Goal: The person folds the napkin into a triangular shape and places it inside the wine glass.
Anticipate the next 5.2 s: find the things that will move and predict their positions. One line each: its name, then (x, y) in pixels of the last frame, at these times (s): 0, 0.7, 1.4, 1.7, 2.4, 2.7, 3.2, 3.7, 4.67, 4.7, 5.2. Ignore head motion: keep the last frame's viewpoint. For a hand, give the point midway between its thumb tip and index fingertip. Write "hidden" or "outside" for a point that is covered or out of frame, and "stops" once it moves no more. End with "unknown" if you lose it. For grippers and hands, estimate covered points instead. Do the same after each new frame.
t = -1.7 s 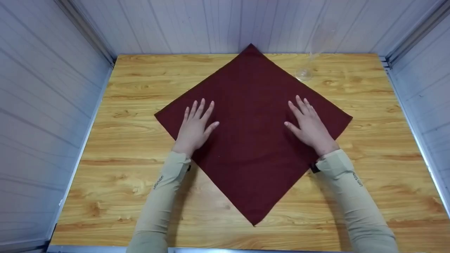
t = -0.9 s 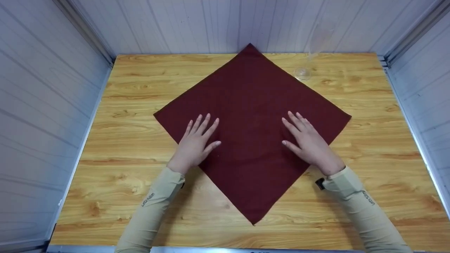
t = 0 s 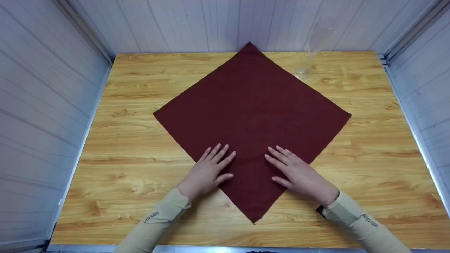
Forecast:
dark red cloth napkin: (251, 122) (251, 122) (251, 121) (251, 120) (251, 119) (251, 117) (251, 117) (251, 115) (251, 110) (251, 110) (251, 114)
right hand: (267, 166) (265, 182) (265, 188) (267, 180) (268, 168) (270, 162) (271, 156) (270, 140) (269, 118) (269, 118) (272, 123)

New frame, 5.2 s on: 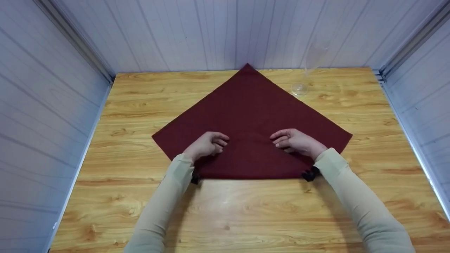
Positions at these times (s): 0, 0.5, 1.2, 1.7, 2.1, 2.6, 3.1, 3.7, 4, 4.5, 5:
dark red cloth napkin: (250, 131) (249, 145) (249, 143) (249, 138) (249, 137) (248, 141) (247, 151) (248, 152) (248, 150) (248, 147) (247, 146)
left hand: (223, 144) (221, 161) (220, 155) (222, 138) (219, 133) (219, 139) (216, 149) (212, 154) (212, 152) (212, 137) (209, 134)
right hand: (271, 141) (271, 159) (272, 151) (271, 132) (271, 128) (272, 133) (273, 145) (280, 150) (279, 146) (278, 133) (275, 126)

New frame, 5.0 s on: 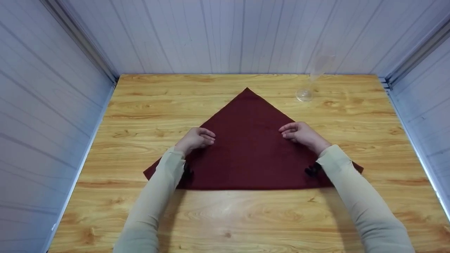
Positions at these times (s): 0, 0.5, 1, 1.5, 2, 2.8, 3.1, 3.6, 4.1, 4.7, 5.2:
dark red cloth napkin: (250, 151) (251, 153) (252, 164) (252, 164) (251, 158) (251, 159) (251, 167) stops
left hand: (212, 138) (212, 142) (212, 152) (214, 150) (215, 134) (213, 136) (213, 143) (216, 141) (216, 136) (215, 131) (214, 132)
right hand: (279, 132) (280, 136) (282, 146) (278, 144) (277, 130) (279, 129) (280, 135) (273, 131) (273, 127) (273, 121) (272, 122)

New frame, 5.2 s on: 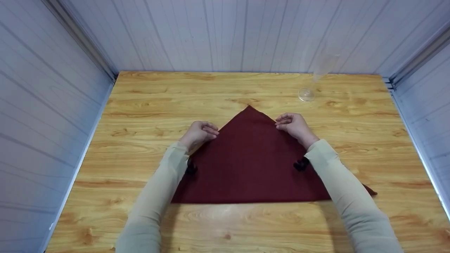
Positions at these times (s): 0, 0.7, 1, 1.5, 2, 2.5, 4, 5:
dark red cloth napkin: (252, 167) (252, 166) (252, 165) (252, 164) (251, 164) (252, 164) (253, 151) (253, 135)
left hand: (215, 131) (211, 136) (211, 135) (211, 132) (206, 135) (207, 134) (228, 158) (241, 154)
right hand: (274, 123) (284, 130) (285, 129) (286, 128) (291, 132) (296, 131) (291, 154) (268, 151)

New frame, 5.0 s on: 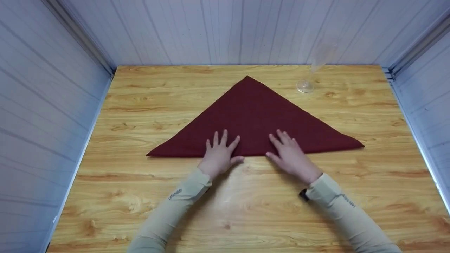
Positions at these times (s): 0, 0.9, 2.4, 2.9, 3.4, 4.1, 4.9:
left hand: (239, 146) (249, 161) (177, 158) (214, 140) (229, 131) (231, 132) (235, 130)
right hand: (266, 143) (248, 160) (329, 150) (286, 149) (257, 141) (253, 140) (258, 132)

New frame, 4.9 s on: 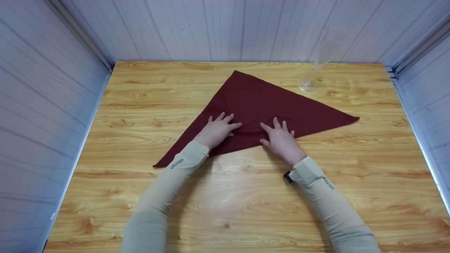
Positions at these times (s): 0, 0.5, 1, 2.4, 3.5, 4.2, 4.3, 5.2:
dark red cloth napkin: (250, 117) (250, 112) (250, 114) (249, 120) (248, 122) (247, 122) (246, 122) (244, 127)
left hand: (235, 129) (235, 129) (237, 129) (232, 129) (239, 122) (239, 118) (239, 119) (233, 129)
right hand: (258, 130) (261, 124) (245, 131) (253, 127) (254, 122) (245, 132) (245, 133) (249, 135)

